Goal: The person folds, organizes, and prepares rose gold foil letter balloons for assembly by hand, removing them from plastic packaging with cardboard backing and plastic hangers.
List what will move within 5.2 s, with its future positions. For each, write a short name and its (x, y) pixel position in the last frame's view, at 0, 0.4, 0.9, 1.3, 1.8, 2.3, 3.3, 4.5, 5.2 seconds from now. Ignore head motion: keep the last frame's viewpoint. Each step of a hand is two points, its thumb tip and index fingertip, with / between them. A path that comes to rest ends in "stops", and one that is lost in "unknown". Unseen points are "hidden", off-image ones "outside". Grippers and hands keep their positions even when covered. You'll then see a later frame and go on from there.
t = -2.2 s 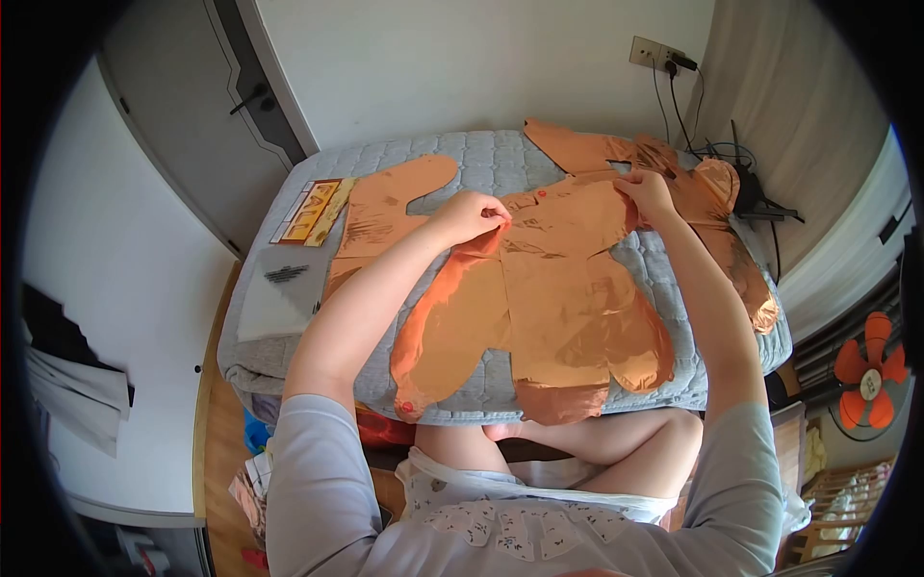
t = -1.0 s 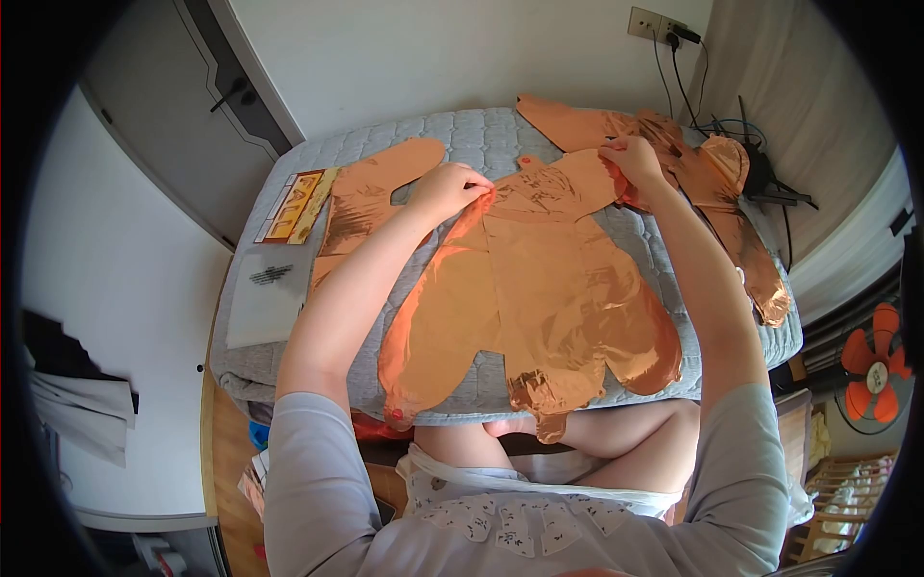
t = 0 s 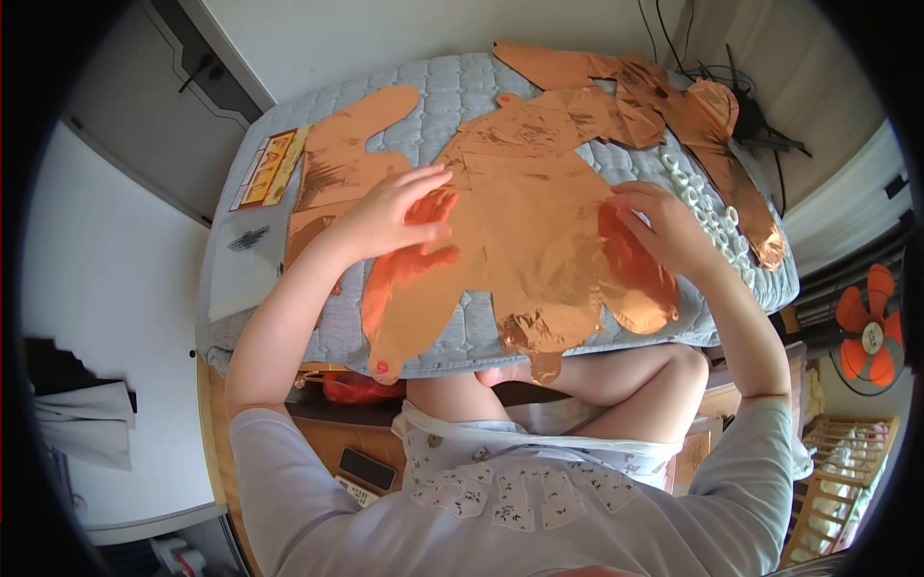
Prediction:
left hand: (443, 237)/(446, 176) (450, 282)/(443, 194) (448, 285)/(436, 191) (446, 286)/(434, 189) (446, 248)/(430, 179) (513, 223)/(493, 153) unknown
right hand: (627, 217)/(617, 204) (625, 223)/(612, 210) (621, 236)/(612, 224) (614, 237)/(605, 222) (614, 238)/(605, 221) (611, 239)/(604, 219) (615, 243)/(604, 216) (573, 111)/(589, 100) (482, 107)/(503, 80)

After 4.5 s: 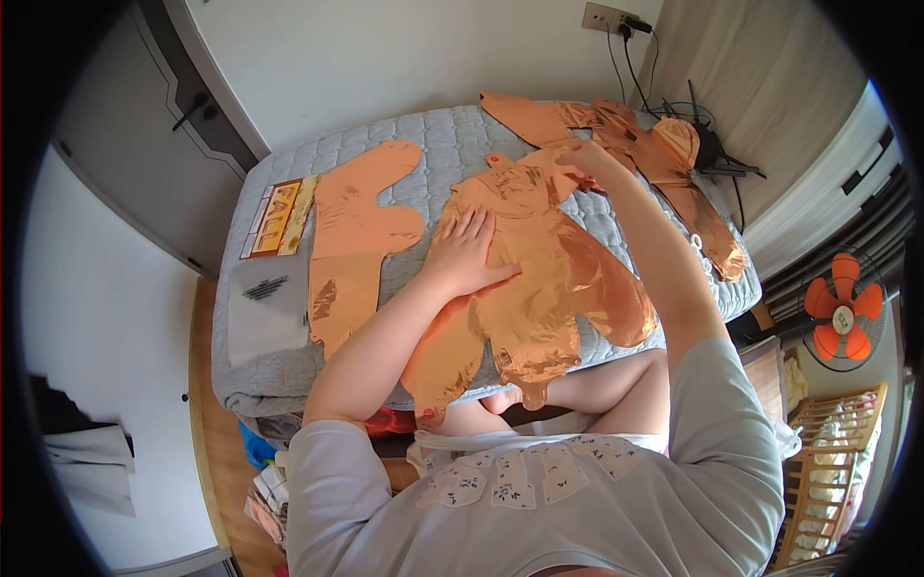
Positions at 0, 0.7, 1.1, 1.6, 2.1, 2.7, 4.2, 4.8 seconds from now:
rose gold foil letter balloon: (523, 268) (515, 272) (518, 274) (523, 277) (510, 279) (502, 288) (489, 286) (483, 282)
right hand: (557, 163)/(569, 151) (482, 165)/(497, 138) (567, 198)/(571, 185) (613, 271)/(605, 274) (545, 257)/(541, 241) (524, 249)/(524, 216) unknown

